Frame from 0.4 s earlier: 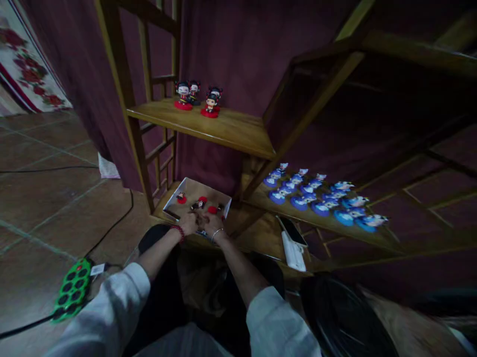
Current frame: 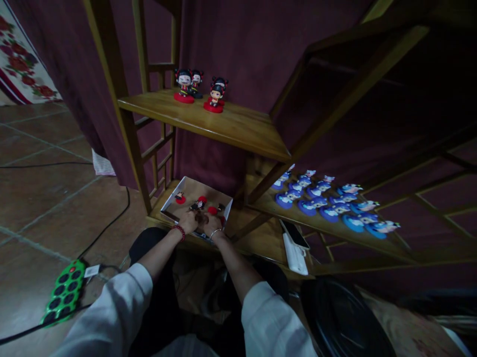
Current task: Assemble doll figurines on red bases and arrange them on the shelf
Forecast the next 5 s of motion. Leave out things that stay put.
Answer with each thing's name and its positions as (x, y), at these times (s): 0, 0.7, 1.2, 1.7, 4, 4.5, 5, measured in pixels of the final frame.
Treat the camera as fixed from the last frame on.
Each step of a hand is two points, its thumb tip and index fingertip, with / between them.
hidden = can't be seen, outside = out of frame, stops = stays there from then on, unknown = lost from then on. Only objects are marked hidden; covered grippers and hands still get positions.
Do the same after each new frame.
black-haired doll figurine: (198, 205) (198, 205) (200, 206) (203, 207) (200, 218) stops
left hand: (195, 220)/(199, 217) (193, 213)/(196, 212) (194, 212)/(196, 211) (193, 211)/(194, 207) (189, 205)/(187, 201) (193, 207)/(195, 204) (197, 213)/(200, 207)
right hand: (205, 221)/(201, 215) (204, 210)/(199, 199) (202, 208)/(200, 204) (203, 210)/(202, 203) (201, 216)/(200, 214) unknown

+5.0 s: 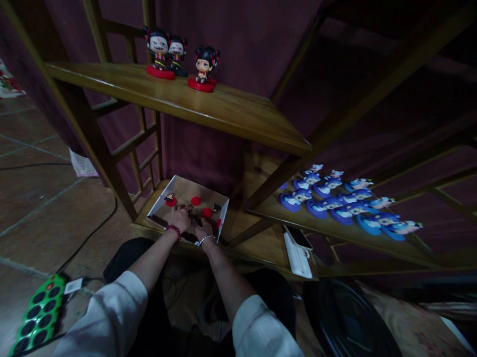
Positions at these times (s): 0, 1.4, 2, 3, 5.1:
round red base: (206, 212) (206, 212) (205, 209) (200, 212) (197, 218)

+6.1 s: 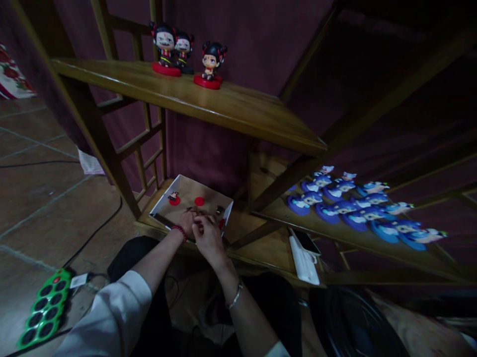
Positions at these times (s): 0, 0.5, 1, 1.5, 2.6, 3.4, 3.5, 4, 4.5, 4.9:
black-haired doll figurine: (200, 224) (201, 220) (207, 220) (207, 218) (207, 215) (207, 216) (207, 216) (206, 216) (207, 214) (207, 212)
round red base: (201, 220) (201, 221) (201, 221) (199, 219) (196, 212) stops
right hand: (196, 225)/(193, 220) (195, 231)/(202, 220) (200, 228)/(202, 219) (205, 216)/(208, 216) (207, 213)/(208, 214) (206, 214)/(209, 211) (205, 214)/(209, 211) (203, 216)/(207, 210) (205, 214)/(209, 210) (206, 213)/(210, 207)

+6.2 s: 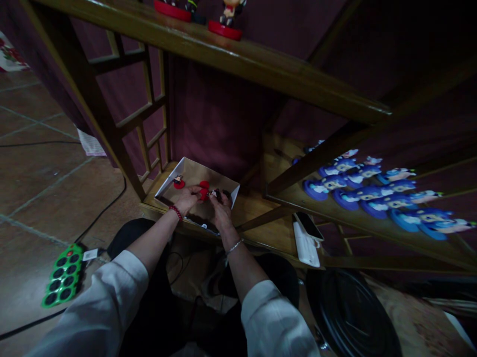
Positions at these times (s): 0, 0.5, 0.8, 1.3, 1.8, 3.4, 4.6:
right hand: (212, 195)/(216, 191) (213, 195)/(217, 192) (213, 196)/(217, 192) (212, 195)/(215, 192) (211, 195)/(214, 193) (211, 193)/(213, 189) (208, 202)/(207, 202)

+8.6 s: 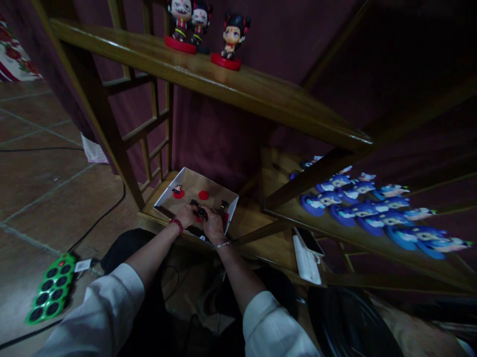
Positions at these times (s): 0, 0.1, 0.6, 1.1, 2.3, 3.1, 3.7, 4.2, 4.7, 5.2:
black-haired doll figurine: (202, 213) (201, 212) (201, 213) (200, 213) (201, 213) (209, 203) (208, 208) (208, 206) (215, 204) (226, 202)
round red base: (199, 217) (197, 215) hidden hidden (201, 219) (202, 208) (203, 216) (202, 217) (209, 219) (219, 223)
left hand: (195, 216)/(199, 216) (196, 216)/(199, 215) (197, 217)/(201, 212) (196, 216)/(200, 214) (197, 216)/(201, 213) (200, 206)/(201, 204) (199, 213)/(200, 210) (199, 212)/(200, 213) (204, 217)/(208, 214) (210, 217)/(213, 212)
right hand: (204, 218)/(200, 208) (204, 218)/(201, 207) (204, 218)/(200, 206) (205, 217)/(200, 208) (207, 217)/(198, 209) (208, 205)/(206, 200) (207, 209)/(204, 204) (206, 213)/(203, 198) (218, 210)/(209, 190) (225, 216)/(217, 182)

